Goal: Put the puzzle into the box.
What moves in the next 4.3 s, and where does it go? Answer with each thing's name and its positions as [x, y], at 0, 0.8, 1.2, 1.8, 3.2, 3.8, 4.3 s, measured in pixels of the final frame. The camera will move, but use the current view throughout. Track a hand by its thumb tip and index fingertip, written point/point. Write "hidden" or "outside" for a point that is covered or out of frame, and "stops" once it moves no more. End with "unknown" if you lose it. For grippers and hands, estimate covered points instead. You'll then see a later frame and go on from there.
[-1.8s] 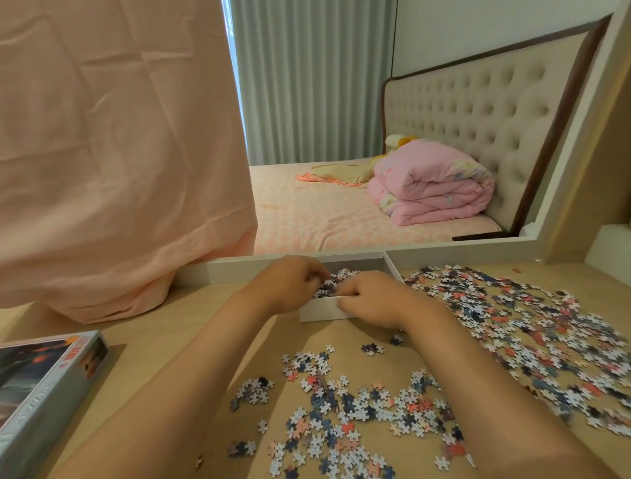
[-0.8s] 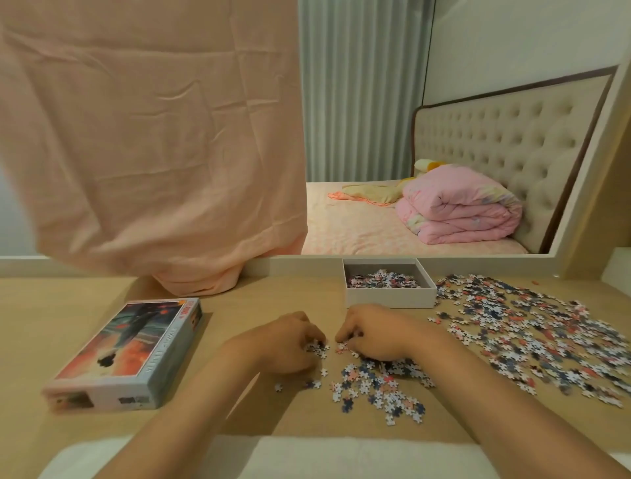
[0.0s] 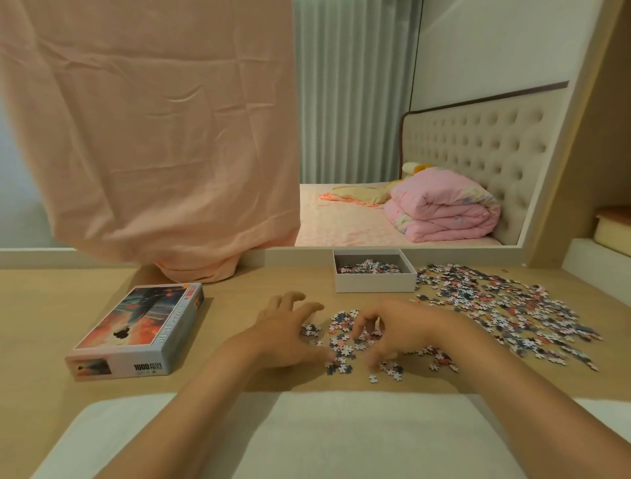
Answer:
bunch of loose jigsaw puzzle pieces: [350, 339] [352, 326] [350, 317] [359, 273] [370, 332] [359, 332] [361, 328]
left hand: [335, 352]/[327, 306] [353, 347]/[341, 286] [350, 324]/[346, 304] [347, 280]/[348, 281] [353, 323]/[348, 299] [351, 363]/[343, 302] [355, 338]/[346, 285]
right hand: [363, 365]/[351, 338] [368, 346]/[350, 295] [355, 329]/[344, 302] [362, 284]/[364, 277] [374, 306]/[360, 309] [394, 329]/[367, 313] [378, 354]/[369, 309]

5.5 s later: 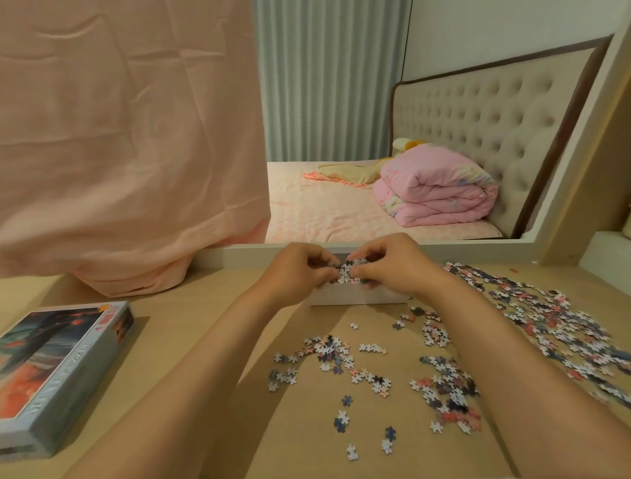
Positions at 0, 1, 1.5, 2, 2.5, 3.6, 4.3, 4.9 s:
bunch of loose jigsaw puzzle pieces: [346, 271] [342, 361] [342, 361] [411, 371] [376, 369] [345, 358] [336, 347] [319, 348]
left hand: [336, 272]/[335, 270] [354, 286]/[355, 278] [375, 341]/[374, 313] [398, 443]/[388, 336] [388, 350]/[386, 318] [320, 340]/[326, 339] [304, 411]/[277, 342] [308, 425]/[292, 370]
right hand: [352, 272]/[350, 263] [363, 270]/[354, 266] [383, 314]/[382, 309] [418, 334]/[402, 310] [379, 348]/[373, 326] [369, 367]/[379, 373] [364, 404]/[359, 386] [336, 369]/[332, 349]

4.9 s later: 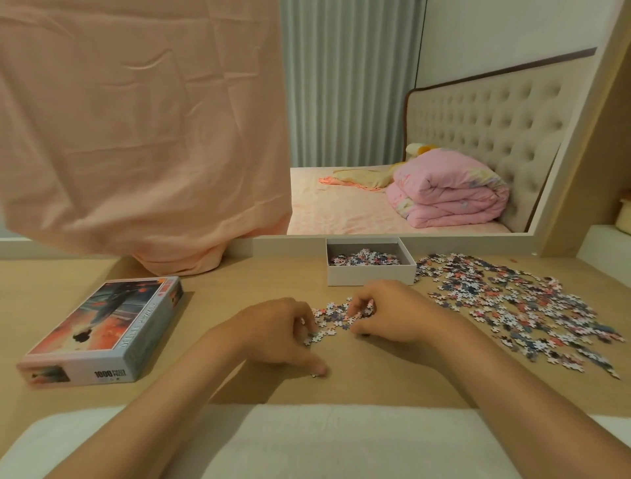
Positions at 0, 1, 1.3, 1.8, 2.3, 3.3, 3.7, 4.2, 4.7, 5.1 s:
bunch of loose jigsaw puzzle pieces: [335, 317] [362, 313] [358, 312] [358, 270] [366, 324] [366, 324] [370, 322] [366, 310] [361, 276] [358, 252]
left hand: [328, 366]/[314, 329] [365, 323]/[363, 296] [358, 316]/[356, 297] [350, 275]/[349, 265] [354, 252]/[358, 243] [347, 280]/[346, 279] [368, 336]/[358, 298] [358, 314]/[360, 307] [352, 280]/[352, 278] [354, 242]/[358, 241]
right hand: [350, 329]/[347, 314] [368, 322]/[363, 294] [362, 315]/[357, 304] [367, 271]/[363, 267] [378, 255]/[363, 248] [367, 291]/[351, 294] [376, 309]/[356, 294] [362, 321]/[359, 303] [369, 286]/[363, 283] [362, 249]/[360, 243]

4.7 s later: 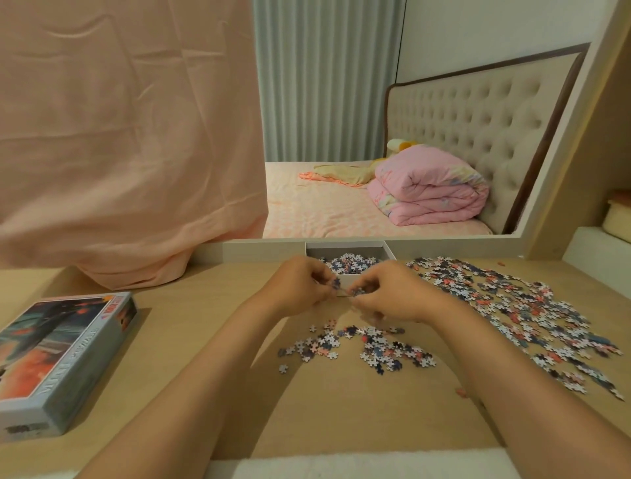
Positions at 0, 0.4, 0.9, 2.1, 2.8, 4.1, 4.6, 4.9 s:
bunch of loose jigsaw puzzle pieces: [344, 287] [340, 259] [355, 346] [366, 345] [343, 332] stops
left hand: [334, 293]/[334, 291] [337, 249]/[341, 247] [334, 258]/[338, 253] [333, 357]/[323, 298] [346, 352]/[343, 317] [339, 259]/[337, 251] [334, 296]/[334, 291] [342, 344]/[340, 311]
right hand: [354, 300]/[347, 296] [345, 256]/[343, 249] [348, 258]/[350, 274] [401, 371]/[392, 324] [348, 358]/[342, 310] [355, 253]/[347, 248] [351, 303]/[343, 304] [361, 324]/[337, 317]

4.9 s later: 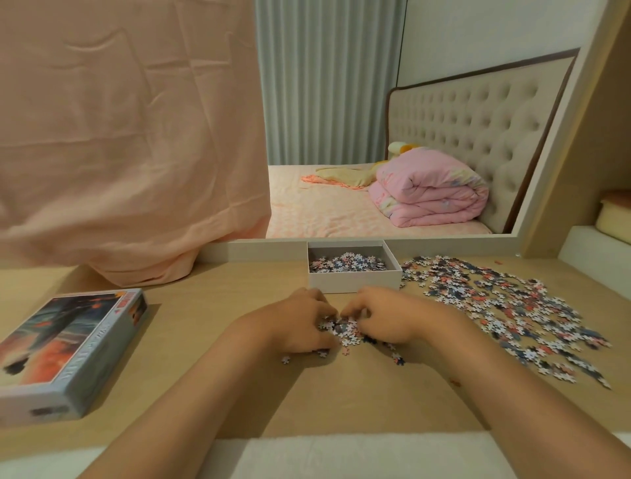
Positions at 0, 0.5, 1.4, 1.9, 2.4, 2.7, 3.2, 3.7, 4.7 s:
bunch of loose jigsaw puzzle pieces: [343, 331] [333, 326] [344, 245] [332, 338] [343, 331] [385, 350] [378, 340] [378, 342] [363, 336]
left hand: [342, 338]/[341, 307] [334, 335]/[334, 320] [339, 248]/[336, 244] [339, 261]/[343, 261] [355, 327]/[354, 301] [409, 369]/[404, 316] [378, 319]/[373, 303] [402, 381]/[381, 309] [349, 314]/[360, 294]
right hand: [361, 319]/[337, 313] [333, 334]/[333, 317] [348, 256]/[348, 245] [353, 261]/[342, 258] [386, 316]/[381, 307] [481, 394]/[471, 372] [405, 343]/[406, 345] [394, 327]/[395, 302] [367, 308]/[356, 301]

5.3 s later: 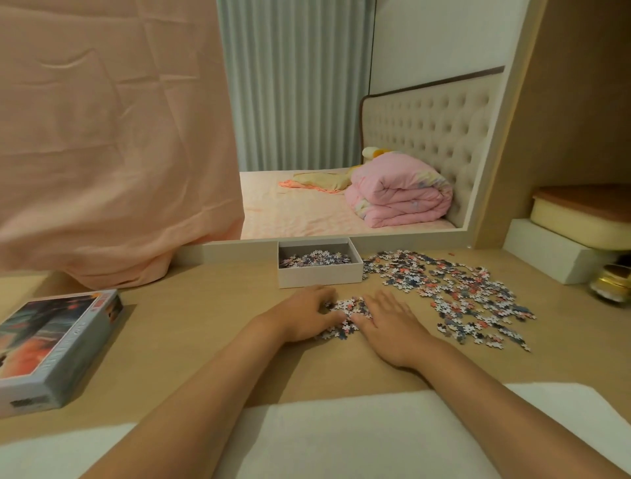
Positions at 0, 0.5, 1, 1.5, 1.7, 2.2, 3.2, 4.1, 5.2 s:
bunch of loose jigsaw puzzle pieces: [346, 316] [330, 316] [326, 308] [322, 308] [321, 294] [319, 257] [310, 317] [316, 306] [311, 261]
left hand: [346, 311]/[336, 289] [326, 328]/[314, 285] [329, 324]/[322, 290] [314, 306]/[317, 298] [315, 292]/[318, 286] [309, 259]/[315, 254] [306, 329]/[299, 298] [314, 311]/[314, 298] [307, 275]/[308, 255]
right hand: [353, 311]/[362, 289] [329, 291]/[318, 274] [328, 329]/[324, 288] [325, 303]/[321, 303] [325, 292]/[322, 292] [324, 255]/[315, 248] [324, 319]/[305, 296] [316, 318]/[312, 300] [321, 274]/[312, 259]

